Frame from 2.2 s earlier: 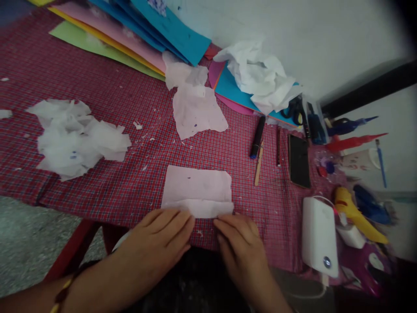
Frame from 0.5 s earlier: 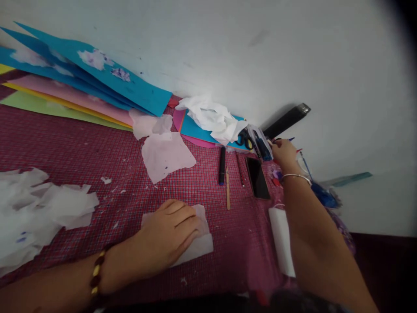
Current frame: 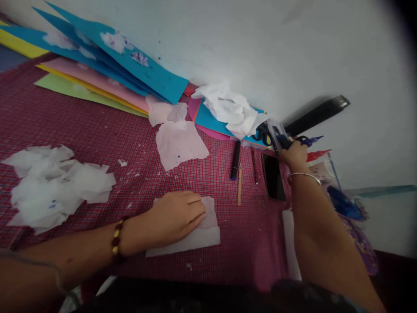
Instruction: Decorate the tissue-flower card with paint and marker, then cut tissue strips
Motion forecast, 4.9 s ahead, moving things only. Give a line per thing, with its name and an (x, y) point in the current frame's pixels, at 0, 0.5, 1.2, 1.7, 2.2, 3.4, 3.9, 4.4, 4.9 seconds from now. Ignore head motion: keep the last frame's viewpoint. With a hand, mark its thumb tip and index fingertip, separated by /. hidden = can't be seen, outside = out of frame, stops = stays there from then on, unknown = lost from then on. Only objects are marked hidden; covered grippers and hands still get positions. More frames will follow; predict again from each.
blue and black utility knife: (284, 142) (275, 174) (251, 256) (233, 239) (232, 238) (228, 256) (230, 256) (226, 259) (230, 262)
folded pale pink tissue sheet: (195, 231) (195, 231) (195, 231) (188, 230) (169, 216) (171, 222) (157, 214) (153, 206) (151, 206)
left hand: (179, 210)/(172, 217) (173, 245)/(167, 236) (134, 205)/(153, 190) (154, 225)/(153, 222) (166, 229)/(163, 240) (168, 254)/(159, 263) (185, 246)/(190, 222) (176, 229)/(192, 212) (179, 228)/(191, 208)

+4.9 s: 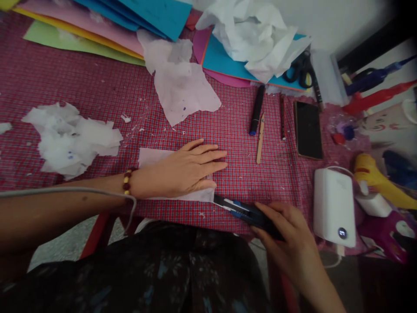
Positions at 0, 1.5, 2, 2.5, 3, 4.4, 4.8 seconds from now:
blue and black utility knife: (248, 214) (232, 213) (233, 212) (226, 199) (222, 198) (215, 202) (210, 208)
folded pale pink tissue sheet: (160, 160) (192, 189) (194, 182) (196, 179) stops
left hand: (190, 182)/(204, 164) (190, 183)/(204, 164) (173, 177)/(186, 158) stops
right hand: (233, 218)/(230, 200) (218, 218)/(215, 204) (217, 218)/(216, 203) (208, 206)/(206, 190) (203, 204)/(200, 189) (196, 207)/(192, 192) (197, 217)/(195, 204)

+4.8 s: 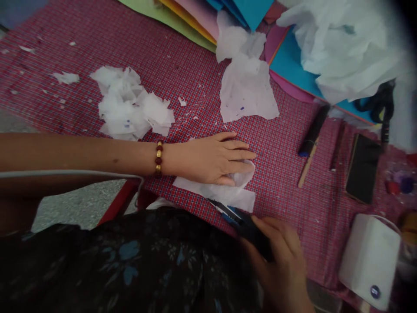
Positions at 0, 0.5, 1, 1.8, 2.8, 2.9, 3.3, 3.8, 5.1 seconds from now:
blue and black utility knife: (244, 226) (247, 226) (241, 214) (240, 225) (224, 211) (221, 214) (222, 216) (214, 219) (303, 221)
folded pale pink tissue sheet: (225, 190) (224, 179) (224, 177) (225, 179) (224, 175) (224, 175) (224, 178) (224, 178) (213, 180)
left hand: (209, 180)/(227, 167) (188, 175)/(209, 159) (186, 175)/(208, 160) (186, 174)/(209, 160) (188, 173)/(209, 157) (188, 173)/(209, 158) (188, 174)/(208, 158) (187, 174)/(208, 160) (174, 61)/(169, 56)
right hand: (225, 229)/(228, 216) (224, 227)/(227, 212) (217, 214)/(218, 199) (219, 226)/(219, 212) (205, 213)/(204, 200) (205, 218)/(203, 206) (207, 224)/(204, 213) (205, 228)/(203, 216) (272, 219)/(280, 206)

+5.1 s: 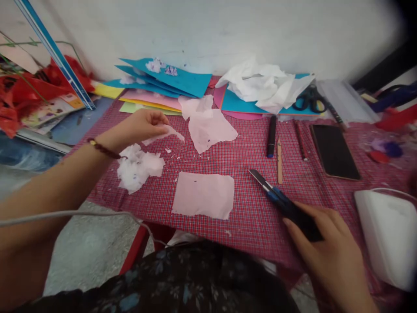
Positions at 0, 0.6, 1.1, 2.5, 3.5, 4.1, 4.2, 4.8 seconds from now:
folded pale pink tissue sheet: (203, 195) (210, 193) (217, 205) (217, 216) (220, 214) (219, 216) (218, 214) (221, 214)
narrow pale pink tissue strip: (164, 133) (149, 134) stops
left hand: (144, 127)/(142, 125) (175, 216)/(189, 202) (177, 212)/(180, 216) (164, 209)/(157, 219) (166, 206)/(159, 213) (166, 206)/(159, 208) (167, 205)/(162, 204) (167, 211)/(173, 201)
right hand: (262, 214)/(267, 200) (204, 209)/(197, 211) (223, 220)/(210, 213) (220, 222)/(214, 213) (221, 221)/(217, 212) (240, 231)/(231, 214) (230, 239)/(221, 220) (223, 259)/(207, 229)

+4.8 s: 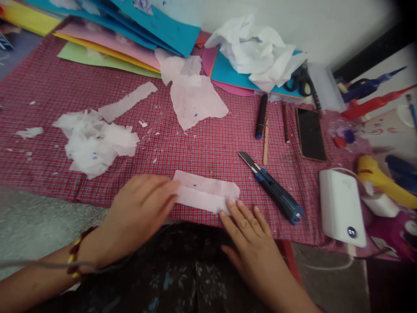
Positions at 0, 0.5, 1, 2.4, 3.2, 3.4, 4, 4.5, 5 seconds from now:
blue and black utility knife: (274, 189) (275, 190) (279, 208) (268, 227) (267, 227) (266, 226) (267, 228) (267, 243) (256, 224)
folded pale pink tissue sheet: (205, 193) (206, 193) (202, 193) (201, 190) (198, 192) (202, 194) (219, 211) stops
left hand: (151, 196)/(158, 185) (195, 223)/(197, 215) (206, 198)/(201, 196) (202, 206)/(219, 203) (193, 240)/(214, 205) (200, 224)/(215, 196) (216, 194)/(232, 180) unknown
right hand: (206, 234)/(192, 209) (253, 199)/(255, 178) (260, 215)/(257, 190) (258, 228)/(246, 209) (258, 229)/(245, 209) (258, 229)/(243, 209) (258, 234)/(242, 212) (256, 254)/(245, 228) (247, 233)/(234, 212)

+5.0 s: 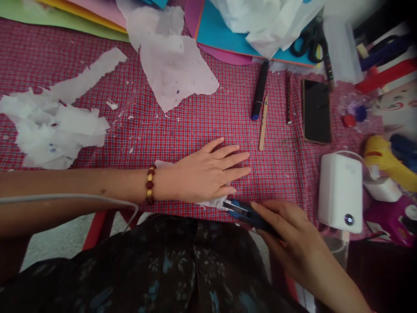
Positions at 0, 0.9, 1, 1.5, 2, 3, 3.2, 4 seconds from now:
blue and black utility knife: (249, 216) (252, 237) (253, 237) (250, 225) (245, 219) (243, 229) (243, 230) (232, 213)
folded pale pink tissue sheet: (212, 202) (193, 194) (194, 196) (205, 193) (204, 191) (207, 192) (208, 193) (205, 190)
left hand: (212, 186)/(227, 168) (205, 172)/(221, 158) (191, 180)/(209, 159) (181, 188)/(199, 166) (183, 181)/(198, 166) (181, 183)/(197, 173) stops
right hand: (239, 224)/(226, 203) (238, 245)/(230, 220) (237, 242)/(231, 219) (232, 227)/(224, 208) (226, 220)/(217, 203) (228, 232)/(218, 212) (229, 237)/(220, 218) (216, 215)/(205, 199)

